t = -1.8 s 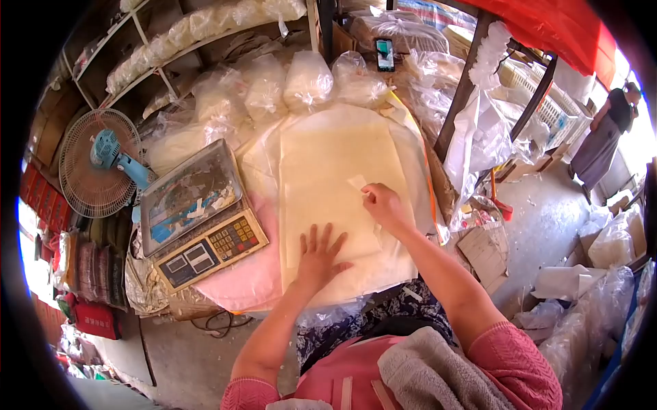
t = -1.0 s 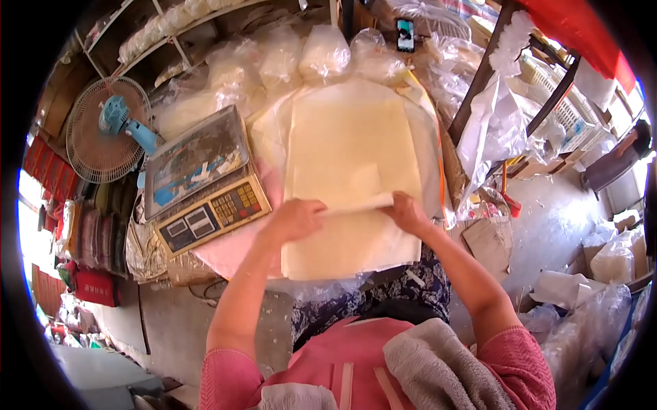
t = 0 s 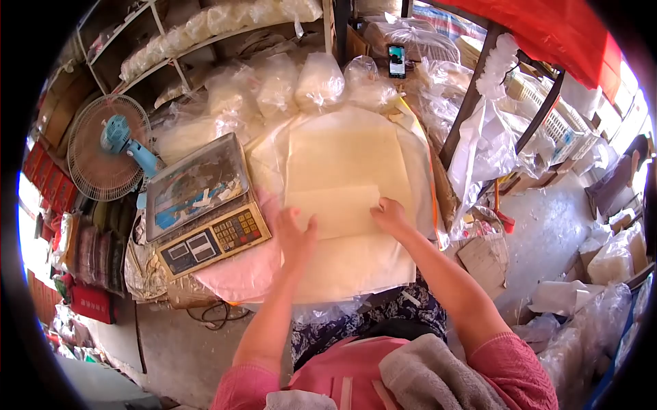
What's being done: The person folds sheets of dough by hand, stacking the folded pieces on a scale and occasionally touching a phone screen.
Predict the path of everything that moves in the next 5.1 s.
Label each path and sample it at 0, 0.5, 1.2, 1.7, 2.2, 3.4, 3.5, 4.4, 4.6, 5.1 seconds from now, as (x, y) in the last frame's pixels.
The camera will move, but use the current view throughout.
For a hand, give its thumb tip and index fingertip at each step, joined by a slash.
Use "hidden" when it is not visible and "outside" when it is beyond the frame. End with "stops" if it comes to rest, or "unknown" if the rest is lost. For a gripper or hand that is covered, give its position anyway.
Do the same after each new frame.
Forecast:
pale yellow dough sheet: (334, 211) (241, 189) (165, 204) stops
pale yellow dough sheet: (345, 159) (345, 159) (334, 220) (336, 194) (345, 132) (357, 194) (351, 202) (330, 183) (330, 184) (368, 183)
left hand: (316, 220)/(295, 208) (251, 228)/(231, 212) (322, 310)/(332, 298) (333, 283)/(342, 266) (344, 254)/(343, 242) (306, 279)/(325, 268) (309, 275)/(317, 267) (328, 236)/(316, 209) (323, 234)/(316, 209) (346, 262)/(344, 228)
right hand: (371, 209)/(378, 212) (371, 273)/(368, 266) (350, 274)/(351, 269) (347, 207)/(348, 204) (356, 99)/(355, 98) (406, 272)/(401, 261) (426, 271)/(423, 268) (379, 172)/(383, 155) (361, 209)/(359, 192) (384, 178)/(385, 173)

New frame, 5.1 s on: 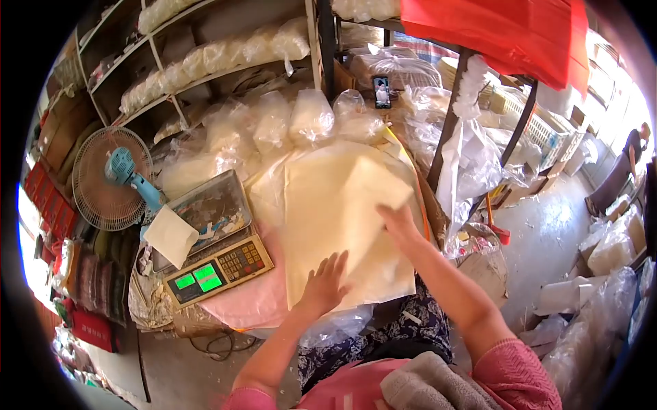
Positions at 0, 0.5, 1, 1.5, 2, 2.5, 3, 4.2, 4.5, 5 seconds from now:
pale yellow dough sheet: (361, 210) (341, 254) (336, 244) (342, 239) (341, 235) (333, 238) (339, 234) (336, 259) (338, 239) (347, 240)
left hand: (346, 285)/(342, 253) (299, 279)/(303, 262) (307, 269)/(290, 248) (343, 285)/(327, 253) (344, 286)/(327, 254) (345, 288)/(327, 255) (343, 283)/(328, 252) (295, 277)/(301, 266) (297, 249)/(289, 244) (337, 246)/(324, 226)
right hand: (375, 204)/(376, 200) (380, 277)/(364, 271) (370, 249)/(376, 241) (353, 264)/(349, 231) unknown

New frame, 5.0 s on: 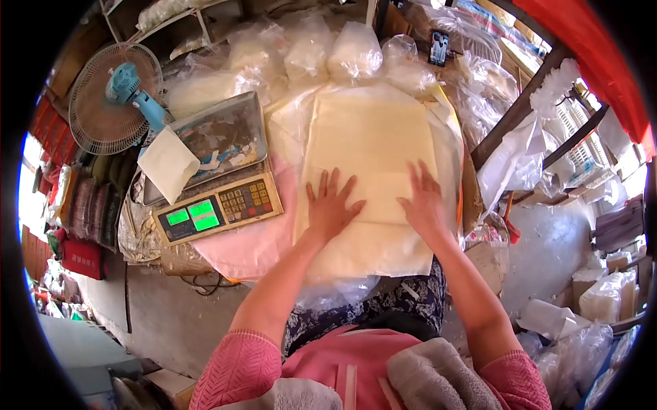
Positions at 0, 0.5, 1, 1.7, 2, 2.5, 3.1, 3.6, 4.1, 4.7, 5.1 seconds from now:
pale yellow dough sheet: (370, 197) (359, 211) (241, 122) (217, 141) (217, 153) stops
pale yellow dough sheet: (372, 138) (372, 138) (372, 138) (372, 138) (372, 138) (372, 192) (375, 174) (395, 148) (449, 27) (374, 174) (360, 178)
left hand: (362, 204)/(352, 177) (350, 231)/(337, 224) (228, 139)/(211, 124) (243, 179)/(224, 148) (301, 249)/(295, 236) (302, 244)/(308, 246) (352, 231)/(332, 203) (366, 211)/(354, 188) (371, 212)/(361, 184) (326, 250)/(326, 246) (299, 167)/(288, 154)
right hand: (402, 194)/(409, 165) (380, 223)/(382, 212) (389, 254)/(386, 237) (602, 244)/(626, 176) (549, 275)/(567, 232) (350, 290)/(356, 244) (359, 244)/(366, 221) (418, 123)/(423, 128) outside (446, 260)/(441, 245) (431, 166)/(433, 160)

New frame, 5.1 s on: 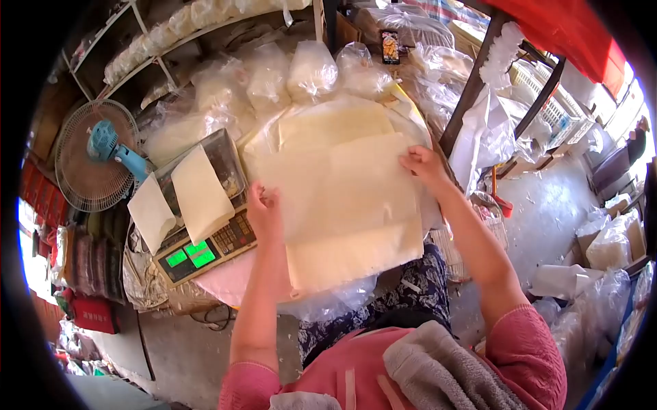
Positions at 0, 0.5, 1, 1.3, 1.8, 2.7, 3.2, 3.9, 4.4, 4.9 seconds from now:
pale yellow dough sheet: (337, 190) (341, 180) (342, 182) (334, 205) (340, 201) (345, 197) (349, 202) (227, 181) (201, 179) (201, 179)
left hand: (275, 191)/(263, 182) (333, 231)/(317, 206) (312, 224)/(311, 209) (301, 249)/(270, 225) (325, 233)/(315, 206) (325, 204)/(316, 185) (326, 209)/(318, 192) (224, 220)/(191, 192) (220, 224)/(204, 188) (276, 257)/(278, 257)
right hand: (398, 163)/(400, 157) (376, 161)/(383, 141) (337, 217)/(325, 195) (382, 244)/(369, 236) (384, 215)/(392, 206) (384, 191)/(396, 178) (395, 199)/(408, 183) (308, 227)/(306, 195) (361, 252)/(357, 236) (340, 276)/(334, 266)

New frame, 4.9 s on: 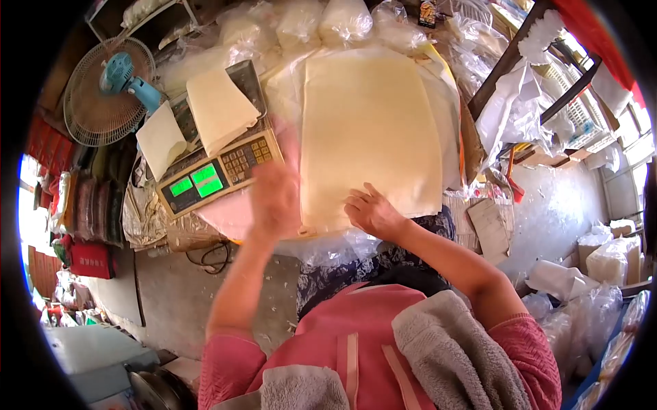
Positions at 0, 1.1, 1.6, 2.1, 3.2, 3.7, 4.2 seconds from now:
pale yellow dough sheet: (370, 138) (371, 125) stops
left hand: (292, 182)/(295, 182) (353, 207)/(348, 192) (366, 152)/(361, 137) (365, 150)/(360, 132) (362, 215)/(358, 197) (369, 213)/(365, 195) (370, 210)/(366, 191)
right hand: (353, 218)/(349, 206) (404, 48)/(415, 43) (414, 22)/(424, 24) (404, 12)/(409, 12) (372, 207)/(366, 184) (371, 204)/(363, 189) (375, 206)/(365, 190)

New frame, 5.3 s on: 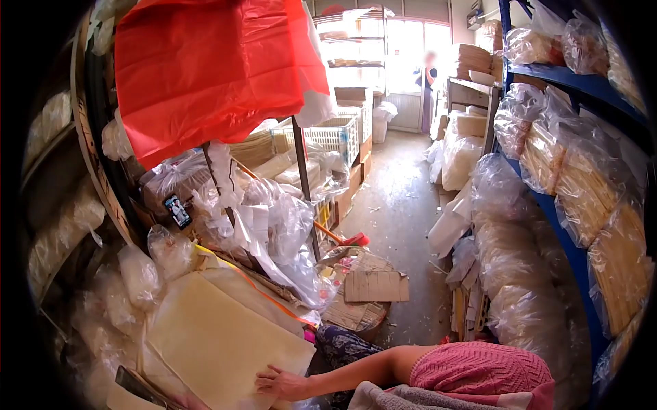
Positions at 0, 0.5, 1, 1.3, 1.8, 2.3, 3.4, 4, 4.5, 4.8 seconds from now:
pale yellow dough sheet: (226, 340) (226, 340) (226, 340) (226, 340) (224, 336) (211, 329) (211, 320) (240, 358) (222, 341) (223, 343)
left hand: (276, 398)/(260, 390) (277, 399)/(260, 390) (276, 400)/(259, 392) (276, 401)/(258, 393) (273, 408)/(255, 401) outside/(250, 397) (217, 385)/(186, 385) outside (223, 378)/(198, 366) (236, 384)/(212, 374)
right hand: (276, 395)/(259, 392) (276, 396)/(260, 391) (439, 111)/(435, 110) (408, 151)/(403, 144) (281, 402)/(256, 391) (198, 323)/(201, 325) (233, 366)/(217, 372) (286, 331)/(278, 326) (217, 298)/(220, 291) (223, 323)/(210, 309)

